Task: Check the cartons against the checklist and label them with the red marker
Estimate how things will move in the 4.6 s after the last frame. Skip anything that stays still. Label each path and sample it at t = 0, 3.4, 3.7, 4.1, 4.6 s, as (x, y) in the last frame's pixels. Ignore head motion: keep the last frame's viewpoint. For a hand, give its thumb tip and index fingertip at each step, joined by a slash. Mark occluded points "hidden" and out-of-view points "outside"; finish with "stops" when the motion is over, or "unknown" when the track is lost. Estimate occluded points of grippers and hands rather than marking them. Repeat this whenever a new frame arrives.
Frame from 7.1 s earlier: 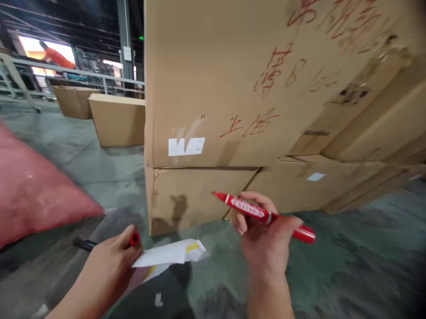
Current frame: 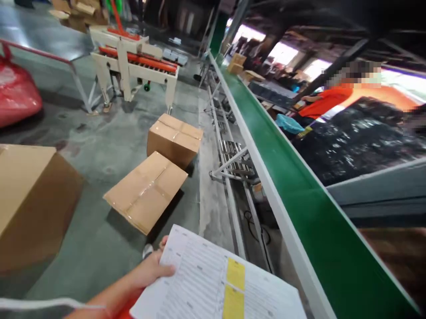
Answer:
paper checklist with yellow column: (216, 284) (148, 220) (157, 214) (164, 213) (171, 213)
red marker: hidden (168, 186) (171, 189) (177, 194) (188, 198)
red marker cap: hidden (166, 180) (168, 185) (172, 193) (182, 194)
left hand: (172, 281)/(180, 274) (145, 231)/(144, 233) (152, 225)/(151, 226) (156, 225)/(154, 226) (159, 224)/(157, 225)

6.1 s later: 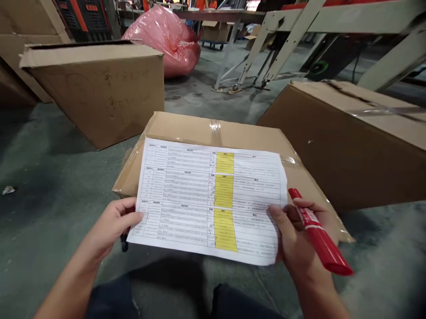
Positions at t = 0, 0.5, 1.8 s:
paper checklist with yellow column: (210, 199) (208, 200) (160, 170)
red marker: (317, 232) (319, 231) (225, 224)
red marker cap: (294, 193) (296, 193) (228, 190)
black marker: (124, 240) (128, 240) (64, 233)
left hand: (152, 213)/(156, 204) (156, 220)/(156, 204) (120, 181)/(96, 170)
right hand: (268, 204)/(292, 203) (269, 204)/(293, 202) (213, 217)/(210, 203)

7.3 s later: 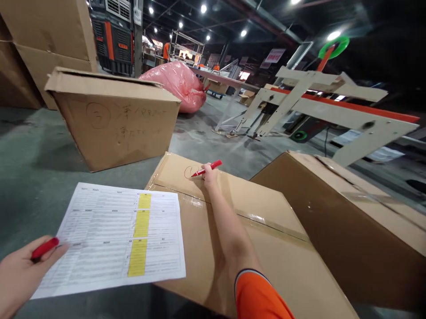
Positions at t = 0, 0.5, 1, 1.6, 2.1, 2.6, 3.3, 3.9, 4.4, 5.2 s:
paper checklist with yellow column: hidden hidden (134, 229) (155, 236) (159, 234) (161, 237) (162, 238) (161, 235) stops
red marker: (207, 168) (281, 211) (294, 240) (215, 270) (219, 268) stops
red marker cap: hidden hidden (62, 258) (94, 245) (95, 243) hidden hidden (91, 264) hidden hidden
black marker: hidden hidden hidden hidden (81, 298) (59, 301) outside outside (81, 315) (81, 314)
right hand: (207, 160)/(205, 167) (272, 200)/(273, 206) (279, 224)/(278, 217) (203, 265)/(200, 248) (209, 259)/(205, 249) (211, 259)/(205, 251) stops

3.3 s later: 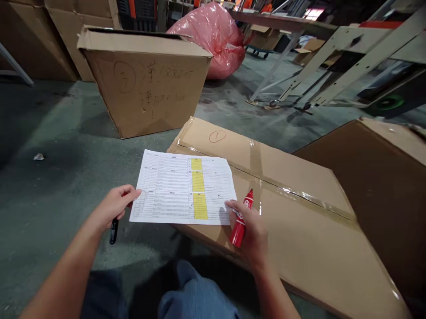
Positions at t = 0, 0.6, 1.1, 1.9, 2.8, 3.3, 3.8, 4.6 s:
black marker: (114, 229) (122, 227) stops
left hand: (144, 191)/(135, 200) (148, 196)/(146, 197) (147, 196)/(145, 197) (148, 196)/(145, 197) (145, 198)/(144, 200) (146, 200)/(142, 198) stops

